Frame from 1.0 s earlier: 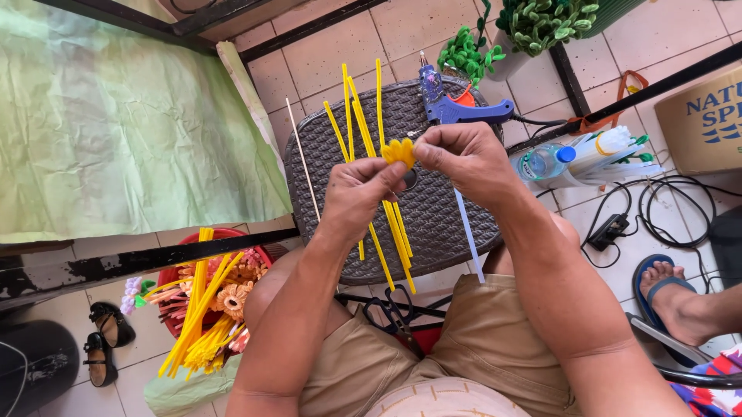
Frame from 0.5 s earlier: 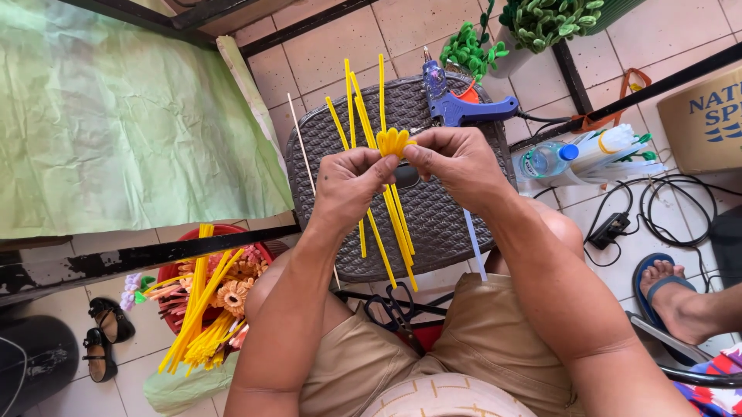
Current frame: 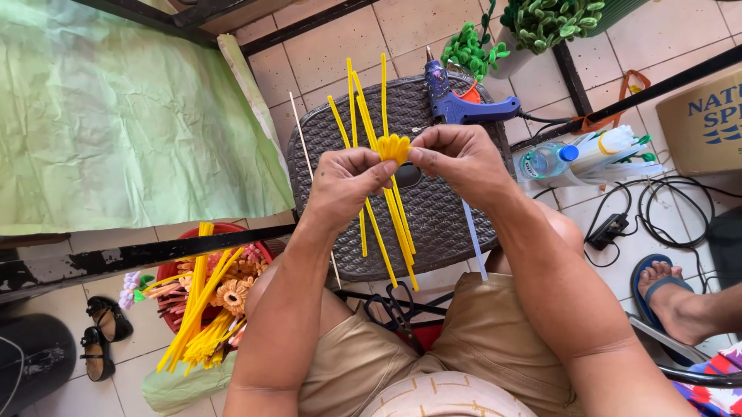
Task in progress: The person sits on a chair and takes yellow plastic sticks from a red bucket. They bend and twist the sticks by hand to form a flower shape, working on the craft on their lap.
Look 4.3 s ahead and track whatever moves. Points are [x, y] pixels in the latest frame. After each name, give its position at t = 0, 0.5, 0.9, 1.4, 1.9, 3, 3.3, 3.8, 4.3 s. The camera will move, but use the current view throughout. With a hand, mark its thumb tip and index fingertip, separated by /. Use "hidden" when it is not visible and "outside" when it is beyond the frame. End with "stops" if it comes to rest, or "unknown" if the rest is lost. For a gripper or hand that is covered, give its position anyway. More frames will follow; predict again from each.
yellow pipe cleaner flower piece: [394, 149] [402, 161] [404, 167] [403, 186] [401, 193] [394, 168] [396, 182] [398, 172] [388, 153]
left hand: [397, 163]/[394, 167] [403, 177]/[399, 181] [394, 173]/[397, 175] [394, 182]/[401, 184] [389, 189]/[396, 192] [382, 168]/[387, 170] [388, 178]/[394, 180] [390, 174]/[394, 174] [381, 153]/[383, 153]
right hand: [409, 154]/[410, 154] [399, 162]/[398, 154] [410, 160]/[409, 163] [412, 175]/[411, 175] [409, 184]/[412, 193] [405, 164]/[403, 171] [406, 179]/[400, 185] [406, 173]/[401, 173] [398, 156]/[397, 162]

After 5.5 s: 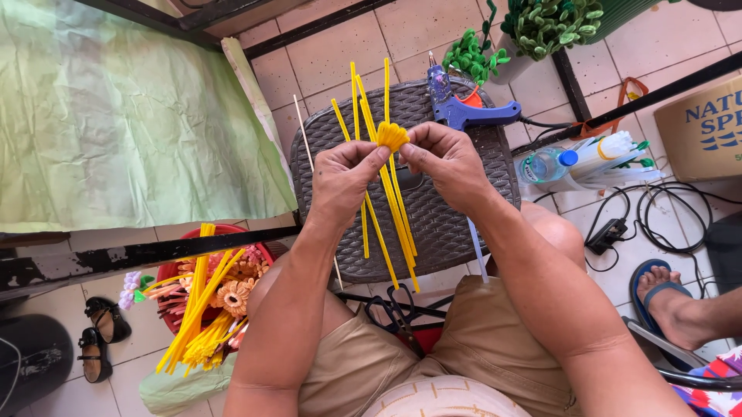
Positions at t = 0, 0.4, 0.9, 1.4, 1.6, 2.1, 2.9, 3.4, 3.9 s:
yellow pipe cleaner flower piece: [392, 137] [389, 142] [383, 144] [387, 147] [390, 152] [393, 161] [394, 192] stops
left hand: [390, 145]/[388, 147] [388, 151]/[385, 153] [380, 153]/[378, 155] [385, 156]/[383, 159] [387, 163]/[386, 167] [386, 170]/[384, 177] [388, 193]/[386, 202] [389, 196]/[386, 205] [392, 198]/[385, 205]
right hand: [401, 147]/[402, 145] [401, 150]/[404, 149] [397, 163]/[402, 153] [398, 162]/[398, 161] [399, 160]/[401, 163] [406, 170]/[408, 176] [403, 196]/[400, 203] [405, 190]/[403, 192] [401, 182]/[401, 185]

